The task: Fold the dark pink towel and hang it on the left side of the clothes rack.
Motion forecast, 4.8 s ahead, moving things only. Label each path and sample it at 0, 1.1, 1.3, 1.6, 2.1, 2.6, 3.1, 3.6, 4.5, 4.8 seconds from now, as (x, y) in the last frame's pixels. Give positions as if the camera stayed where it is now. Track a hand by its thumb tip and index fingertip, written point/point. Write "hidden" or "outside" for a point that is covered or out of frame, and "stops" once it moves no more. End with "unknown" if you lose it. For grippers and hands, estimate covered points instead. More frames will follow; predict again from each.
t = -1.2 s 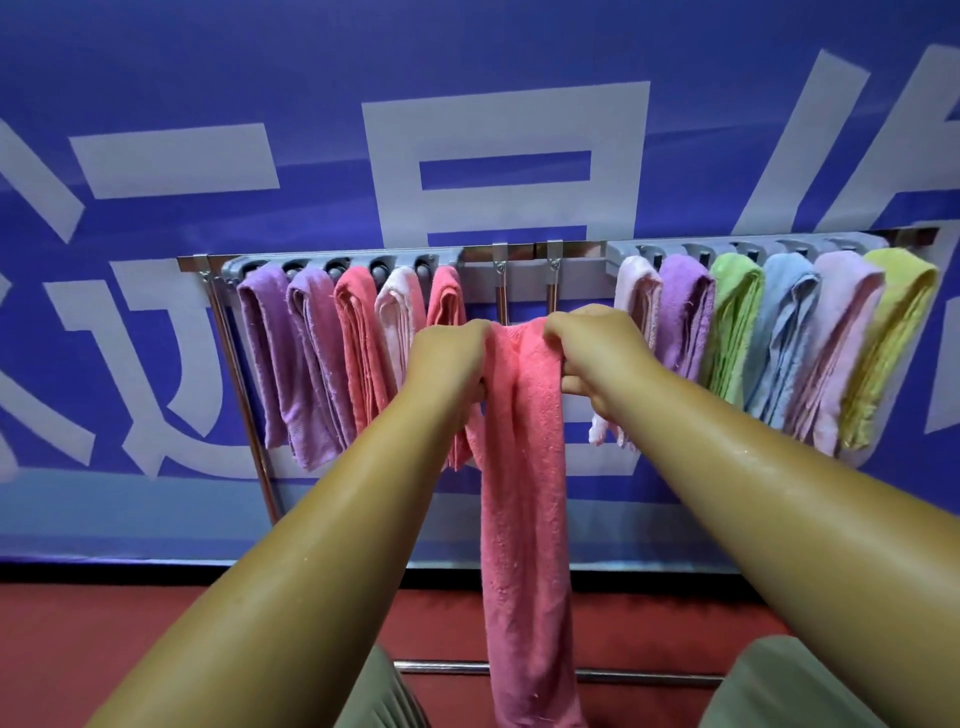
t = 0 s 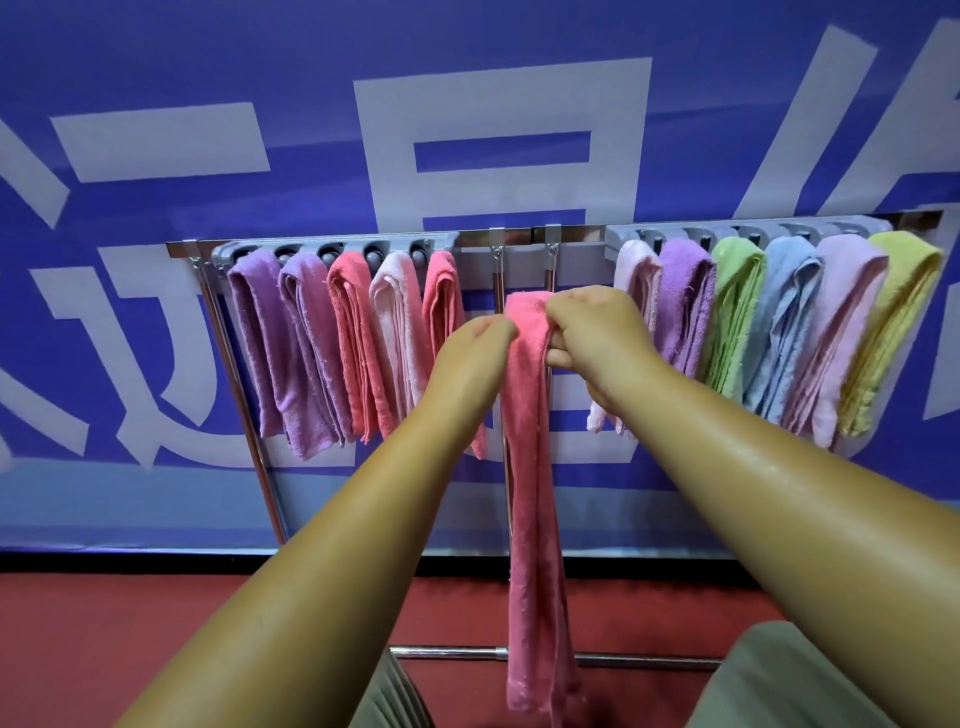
dark pink towel: (534, 495) (506, 500) (494, 480) (474, 459) (470, 497) (473, 463) (489, 455) (444, 420) (182, 409) (176, 369)
left hand: (514, 325)/(526, 345) (470, 333)/(479, 336) (440, 341)/(447, 331) (429, 348)/(442, 342) (442, 357)/(442, 372) (472, 406)/(473, 414) (460, 402)/(457, 392) (426, 356)/(430, 350) (158, 331)/(153, 333) (137, 286)/(130, 291)
right hand: (560, 320)/(553, 325) (508, 372)/(488, 389) (493, 338)/(464, 364) (474, 388)/(475, 396) (474, 387)/(464, 381) (515, 323)/(488, 360) (488, 331)/(486, 333) (474, 394)/(481, 376) (245, 317)/(250, 320) (219, 291)/(223, 288)

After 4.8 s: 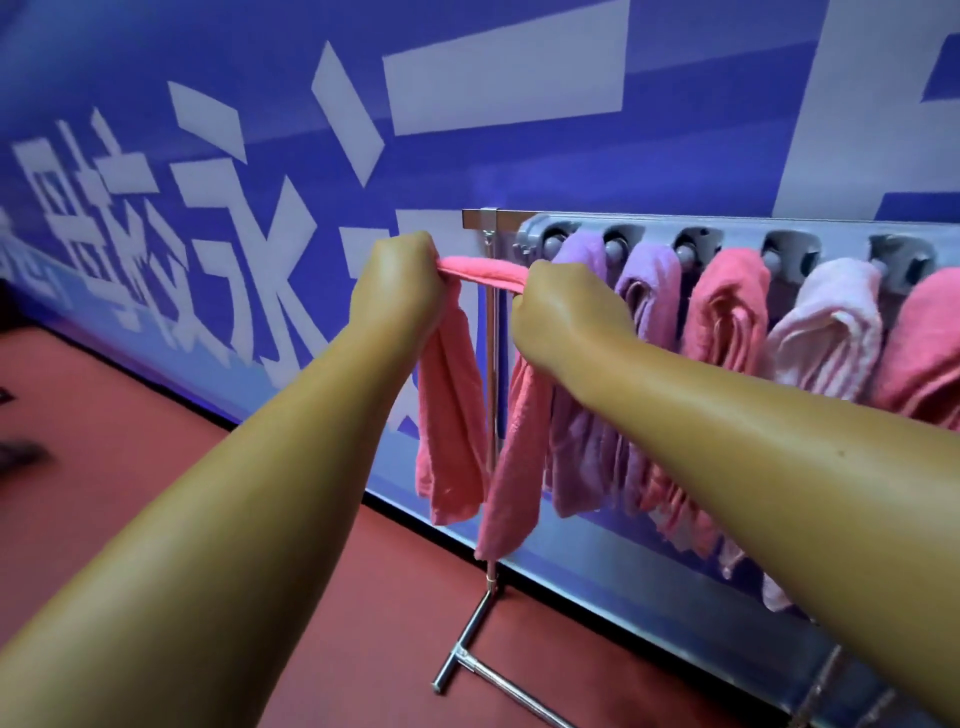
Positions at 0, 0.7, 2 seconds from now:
dark pink towel: (462, 390) (513, 366) (520, 337)
left hand: (439, 272)/(430, 277) (466, 251)/(476, 252) (508, 443)/(507, 450)
right hand: (540, 295)/(539, 288) (554, 254)/(569, 224) (541, 469)/(545, 407)

